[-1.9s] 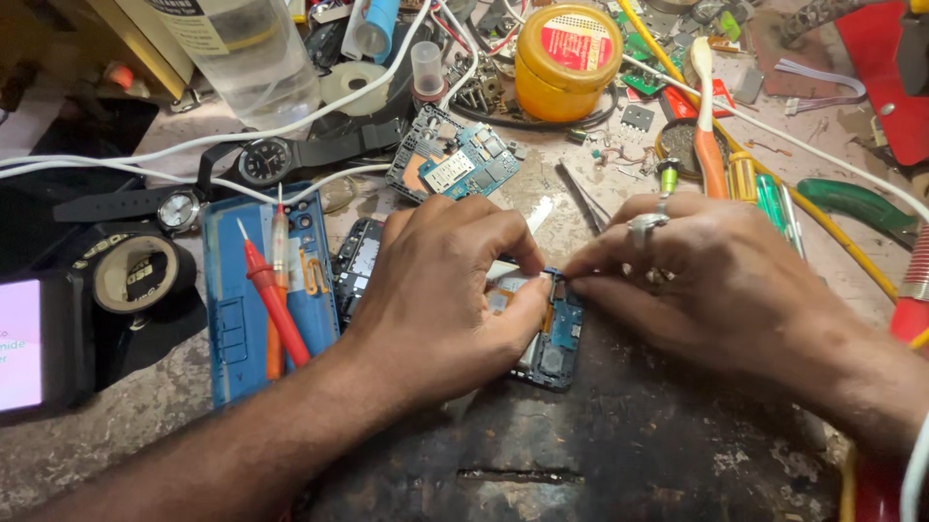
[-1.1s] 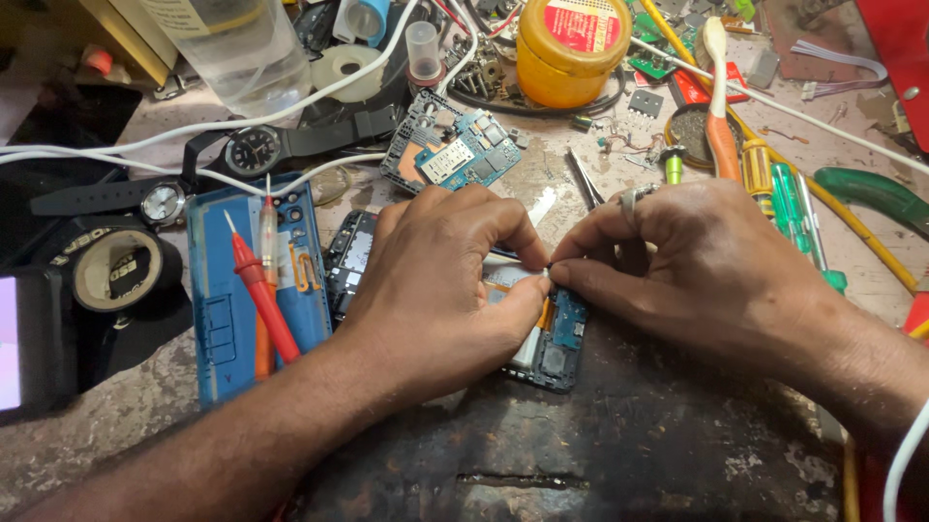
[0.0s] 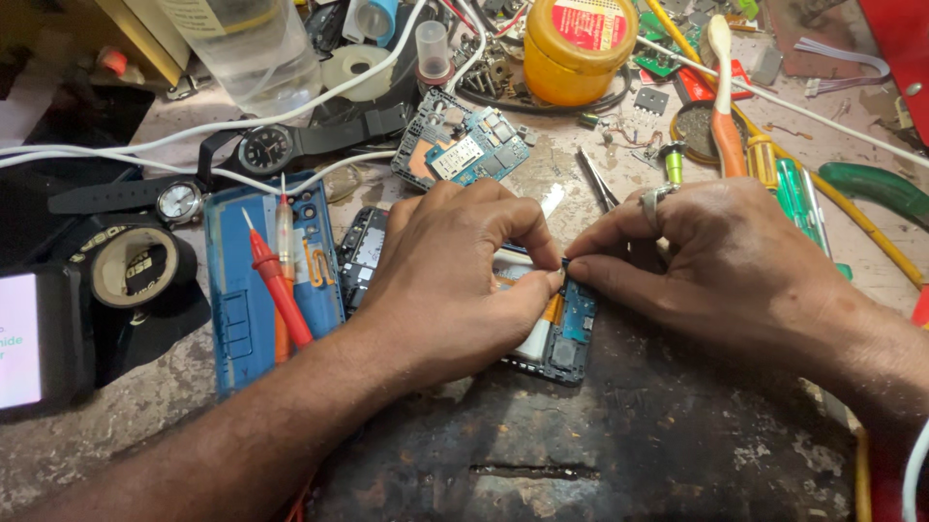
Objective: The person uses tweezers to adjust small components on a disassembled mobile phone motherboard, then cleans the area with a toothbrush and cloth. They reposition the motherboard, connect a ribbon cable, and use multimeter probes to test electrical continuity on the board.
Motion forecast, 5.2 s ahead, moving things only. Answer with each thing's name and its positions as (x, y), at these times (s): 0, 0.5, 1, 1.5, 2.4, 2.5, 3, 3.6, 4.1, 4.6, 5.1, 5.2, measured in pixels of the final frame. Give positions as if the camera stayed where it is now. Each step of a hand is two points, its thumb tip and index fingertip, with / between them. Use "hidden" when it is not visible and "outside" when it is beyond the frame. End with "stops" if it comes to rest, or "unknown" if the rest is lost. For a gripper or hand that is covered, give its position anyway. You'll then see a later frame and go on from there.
black tweezers: (599, 183) (599, 183) (599, 183) (628, 309) (612, 325) stops
left hand: (549, 286)/(539, 272) (557, 306)/(551, 297) (564, 319)/(562, 312) (573, 335)/(570, 329) (579, 378)/(577, 373) (586, 377)/(584, 372) (597, 381)/(594, 377) (595, 381)/(591, 377) (587, 374)/(584, 369) (579, 372)/(573, 368) (567, 370)/(563, 366) (569, 371)/(563, 367)
right hand: (583, 277)/(586, 250) (586, 293)/(584, 275) (604, 290)/(605, 256) (642, 280)/(650, 246) (589, 376)/(587, 367) (596, 373)/(596, 364) (608, 377)/(606, 367) (609, 374)/(608, 361) (602, 364)/(604, 352) (591, 366)/(593, 353) (582, 360)/(587, 347) (584, 361)/(587, 349)

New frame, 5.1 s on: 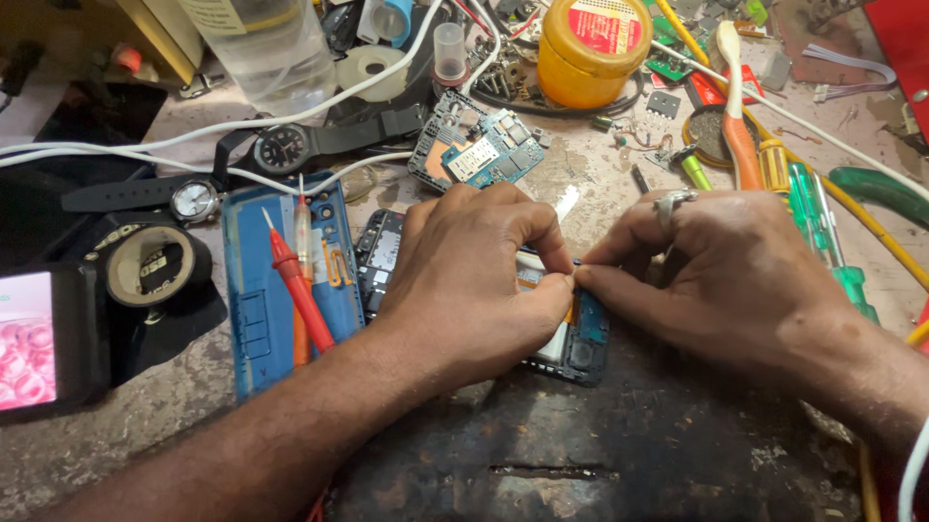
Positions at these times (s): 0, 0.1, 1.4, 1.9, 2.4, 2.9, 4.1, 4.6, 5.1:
white and orange toothbrush: (734, 122) (734, 122) (734, 122) (734, 122) (734, 122) (734, 122) (734, 122) (734, 122) (745, 166)
left hand: (558, 286)/(549, 281) (562, 289)/(550, 283) (571, 304)/(558, 300) (570, 306)/(557, 302) (571, 314)/(561, 309) (573, 315)/(564, 309) (620, 290)/(601, 281) (619, 245)/(599, 253) (665, 249)/(586, 113)
right hand: (589, 275)/(597, 254) (591, 275)/(598, 257) (594, 289)/(610, 274) (591, 291)/(608, 279) (595, 300)/(611, 286) (643, 279)/(622, 257) (853, 208)/(861, 186) (803, 153)/(834, 142) (769, 186)/(753, 168)

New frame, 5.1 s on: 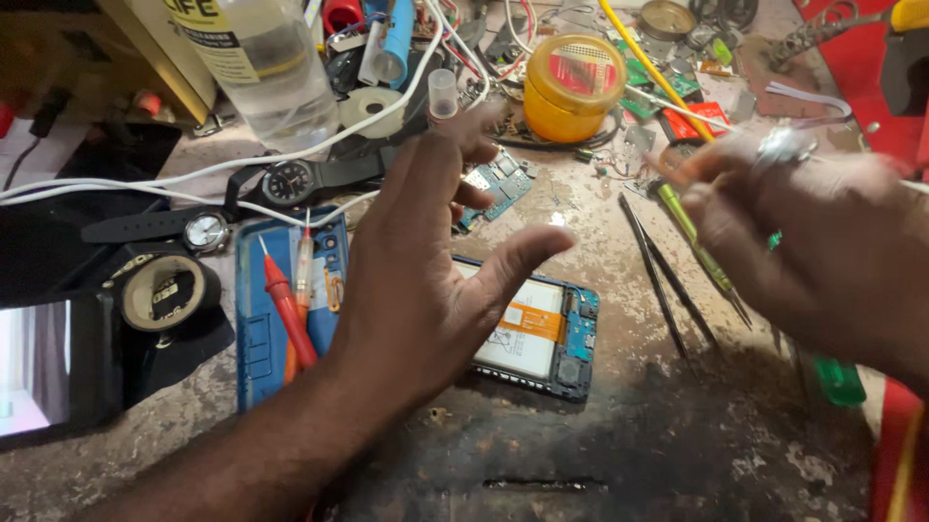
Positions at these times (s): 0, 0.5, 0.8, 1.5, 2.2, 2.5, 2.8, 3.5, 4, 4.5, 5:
white and orange toothbrush: (679, 177) (587, 247) (583, 254) (792, 214) outside outside outside outside (790, 253) (601, 155) (553, 169)
beige cloth: hidden hidden hidden hidden hidden hidden hidden outside (553, 238) (484, 108) (478, 12)
left hand: (570, 242)/(502, 121) (490, 173)/(498, 187) (506, 174)/(484, 217) (461, 184)/(476, 224) (502, 197)/(504, 222) (501, 205)/(502, 231) (497, 199)/(500, 224) (526, 244)/(542, 232) (502, 209)/(524, 247) (432, 34)/(485, 47) (472, 46)/(488, 11)
right hand: (690, 193)/(684, 178) (627, 268)/(593, 261) (619, 279)/(584, 263) (731, 480)/(720, 443) (911, 284)/(910, 263) (889, 294)/(887, 277) (800, 359)/(798, 344) (643, 477)/(622, 454) (687, 275)/(652, 254) (619, 190)/(605, 151) (570, 178)/(530, 169)

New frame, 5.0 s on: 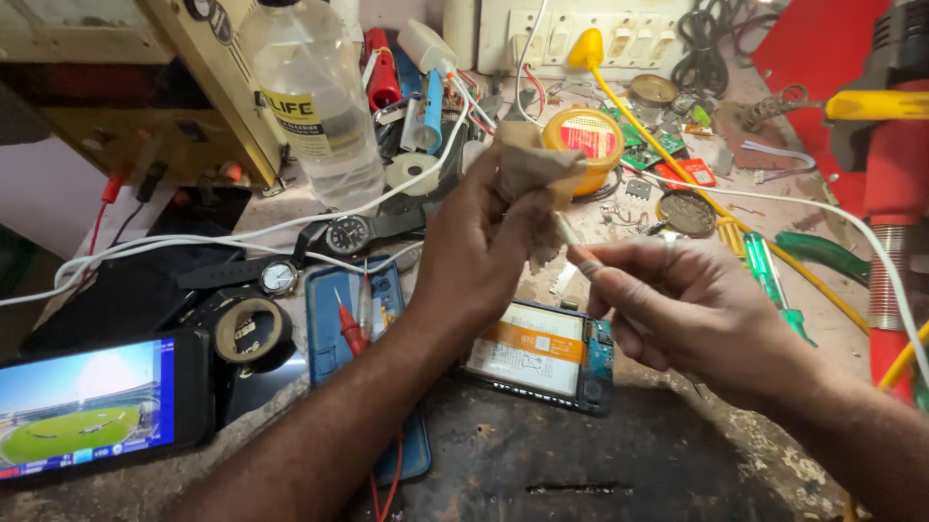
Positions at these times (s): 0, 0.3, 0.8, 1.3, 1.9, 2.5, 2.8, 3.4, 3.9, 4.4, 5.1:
white and orange toothbrush: (585, 261) (575, 271) (593, 227) (553, 268) (553, 270) (534, 271) (564, 243) (566, 238) (556, 258) (592, 217) (565, 247)
beige cloth: (537, 171) (515, 167) (535, 169) (530, 186) (527, 134) (495, 121) (485, 124) (531, 108) (475, 100) (495, 165) (536, 123)
left hand: (535, 194)/(542, 168) (518, 156)/(533, 165) (492, 142)/(548, 143) (498, 133)/(513, 145) (494, 126)/(519, 115) (482, 124)/(514, 130) (440, 98)/(484, 115) (505, 128)/(528, 85) (474, 86)/(494, 137) (446, 132)/(495, 82) (496, 96)/(520, 82)
right hand: (603, 278)/(572, 267) (598, 282)/(561, 278) (615, 247)/(589, 247) (573, 283)/(534, 269) (576, 273)/(535, 276) (547, 292)/(531, 257) (592, 242)/(549, 235) (598, 237)/(540, 237) (587, 263)/(535, 249) (620, 218)/(578, 205) (589, 267)/(558, 257)

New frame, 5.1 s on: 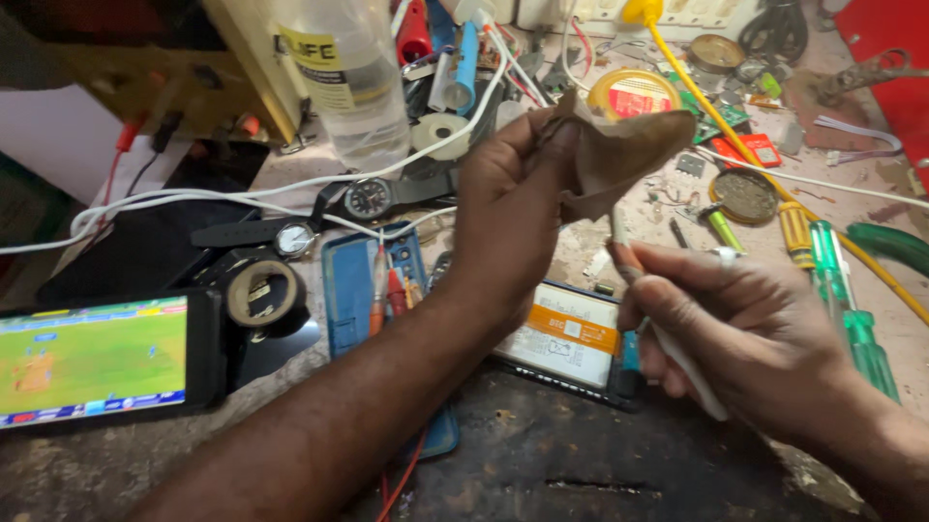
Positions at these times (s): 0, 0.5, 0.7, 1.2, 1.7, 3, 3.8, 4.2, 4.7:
white and orange toothbrush: (631, 273) (655, 255) (648, 263) (664, 253) (652, 261) (687, 264) (691, 249) (645, 265) (635, 269)
beige cloth: (613, 154) (680, 156) (679, 133) (665, 133) (544, 70) (638, 127) (629, 132) (598, 132) (578, 125)
left hand: (576, 128)/(598, 111) (610, 168)/(595, 143) (601, 151)/(605, 97) (613, 145)/(621, 96) (523, 64)/(560, 62) (621, 131)/(649, 80) (649, 145)/(659, 78) (608, 120)/(621, 148) (585, 87)/(605, 137)
right hand: (653, 292)/(618, 276) (679, 276)/(640, 253) (674, 289)/(634, 256) (686, 273)/(651, 250) (689, 295)/(640, 265) (665, 295)/(666, 222) (736, 261)/(678, 208) (667, 306)/(644, 242) (664, 313)/(635, 236)

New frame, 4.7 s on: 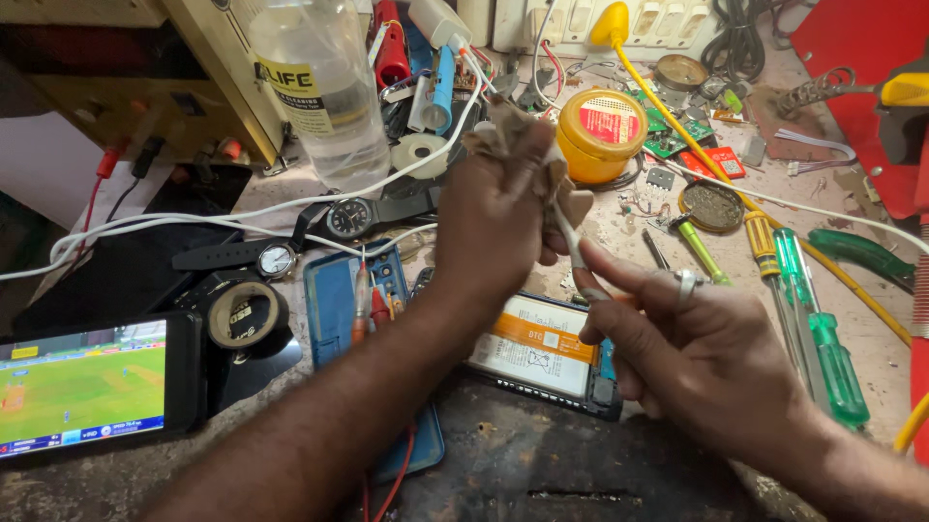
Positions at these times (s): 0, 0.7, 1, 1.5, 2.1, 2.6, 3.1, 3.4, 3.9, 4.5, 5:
white and orange toothbrush: (586, 281) (601, 275) (615, 243) (574, 281) (571, 226) (615, 295) (660, 249) (644, 249) (613, 268) (619, 270) (726, 299)
beige cloth: (534, 162) (531, 159) (522, 174) (567, 187) (559, 171) (541, 171) (461, 135) stops
left hand: (537, 134)/(557, 172) (551, 158)/(564, 173) (520, 132)/(557, 148) (515, 145)/(600, 143) (519, 143)/(589, 145) (500, 115)/(568, 178) (445, 157)/(441, 69) (527, 178)/(512, 102) (537, 169)/(551, 189) (530, 154)/(535, 197) (581, 426)/(604, 311)
right hand: (610, 317)/(586, 253) (628, 301)/(590, 249) (632, 269)/(601, 212) (576, 303)/(571, 237) (581, 307)/(577, 238) (656, 301)/(592, 264) (690, 226)/(630, 217) (667, 248)/(613, 224) (638, 275)/(591, 243) (653, 284)/(617, 243) (743, 321)/(727, 275)

